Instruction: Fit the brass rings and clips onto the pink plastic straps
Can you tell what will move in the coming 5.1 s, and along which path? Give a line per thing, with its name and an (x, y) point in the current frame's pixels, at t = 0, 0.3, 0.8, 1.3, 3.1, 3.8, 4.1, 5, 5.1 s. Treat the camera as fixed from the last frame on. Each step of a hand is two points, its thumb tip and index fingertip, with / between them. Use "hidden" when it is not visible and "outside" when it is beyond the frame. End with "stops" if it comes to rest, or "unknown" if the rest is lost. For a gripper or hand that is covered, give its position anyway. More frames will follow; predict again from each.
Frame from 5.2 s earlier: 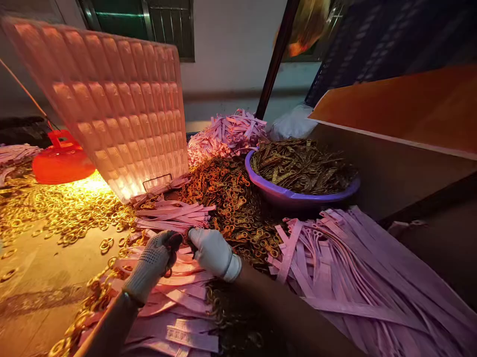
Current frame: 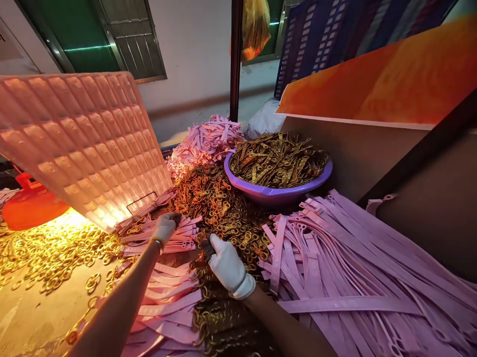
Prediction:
bunch of brass rings: hidden hidden hidden hidden (153, 290) (151, 299) (145, 313) hidden hidden
brass clip strip: (204, 250) (203, 249) (166, 263) (171, 271) (209, 257) hidden hidden hidden hidden
brass clip strip: hidden hidden hidden hidden hidden (173, 247) (161, 264) (193, 252) (202, 247)
pink plastic strap: hidden (181, 228) (150, 267) (156, 283) (167, 254) hidden hidden hidden hidden
right hand: (213, 253)/(205, 247) (212, 253)/(203, 243) (178, 267)/(172, 267) (185, 273)/(180, 274) (235, 160)/(238, 159) (169, 250)/(169, 247) (167, 275)/(162, 265) (196, 257)/(197, 262) (204, 249)/(202, 252)

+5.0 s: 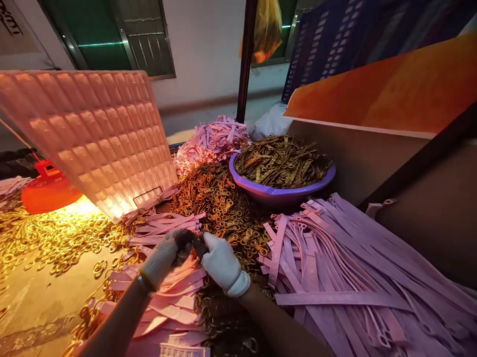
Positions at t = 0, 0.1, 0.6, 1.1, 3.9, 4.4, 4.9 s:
brass clip strip: (198, 244) (206, 240) (205, 233) (177, 251) (171, 255) (176, 255) (177, 263)
left hand: (191, 232)/(190, 242) (193, 221)/(195, 222) (189, 221)/(187, 223) (181, 259)/(175, 268) (171, 296)/(170, 267) (169, 278)/(168, 262) (164, 270)/(167, 272)
right hand: (201, 249)/(202, 254) (209, 243)/(207, 245) (210, 245)/(201, 237) (187, 258)/(183, 257) (172, 268)/(160, 266) (172, 263)/(163, 253) (160, 280)/(170, 270)

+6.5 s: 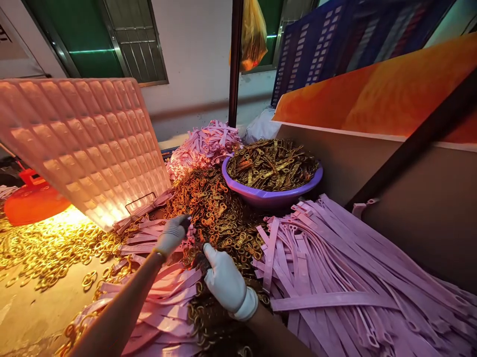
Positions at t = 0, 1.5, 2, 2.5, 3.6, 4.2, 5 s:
bunch of brass rings: hidden hidden (149, 294) (164, 292) (131, 319) hidden hidden
brass clip strip: (201, 257) (186, 282) (225, 274) hidden hidden hidden hidden
brass clip strip: hidden hidden hidden hidden (174, 299) (184, 273) (178, 320)
pink plastic strap: (186, 238) (146, 289) (183, 282) stops
right hand: (209, 266)/(199, 259) (194, 298)/(193, 286) (268, 178)/(264, 179) unknown

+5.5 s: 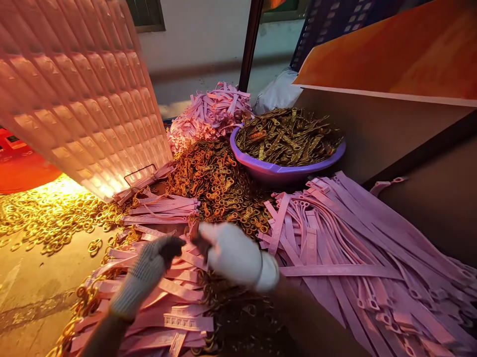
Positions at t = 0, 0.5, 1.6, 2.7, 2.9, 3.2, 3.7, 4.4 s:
brass clip strip: (194, 235) (202, 218) (203, 233) (204, 253) (200, 249) (205, 245) (192, 253) (201, 231)
left hand: (178, 249)/(182, 244) (190, 239)/(197, 228) (175, 252)/(188, 234) (187, 254)/(192, 249) (186, 256)/(191, 250) (187, 256)/(190, 252) (181, 263)/(192, 254) (174, 218)/(180, 215)
right hand: (197, 240)/(198, 242) (206, 217)/(202, 221) (203, 227)/(205, 233) (223, 260)/(203, 253) (217, 255)/(204, 252) (213, 247)/(200, 243) (202, 261)/(194, 257) (210, 229)/(202, 228)

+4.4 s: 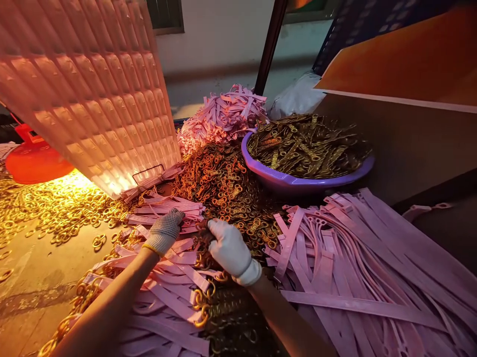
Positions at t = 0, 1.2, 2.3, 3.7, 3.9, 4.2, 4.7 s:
brass clip strip: (204, 236) (183, 240) (183, 242) (206, 244) (234, 271) hidden hidden
pink plastic strap: (185, 220) (165, 240) (169, 247) (170, 255) (184, 271) stops
left hand: (178, 221)/(184, 218) (169, 246)/(176, 248) (175, 252)/(179, 259) unknown
right hand: (213, 238)/(205, 236) (187, 256)/(183, 251) (186, 260)/(185, 252) (227, 268)/(224, 256) unknown

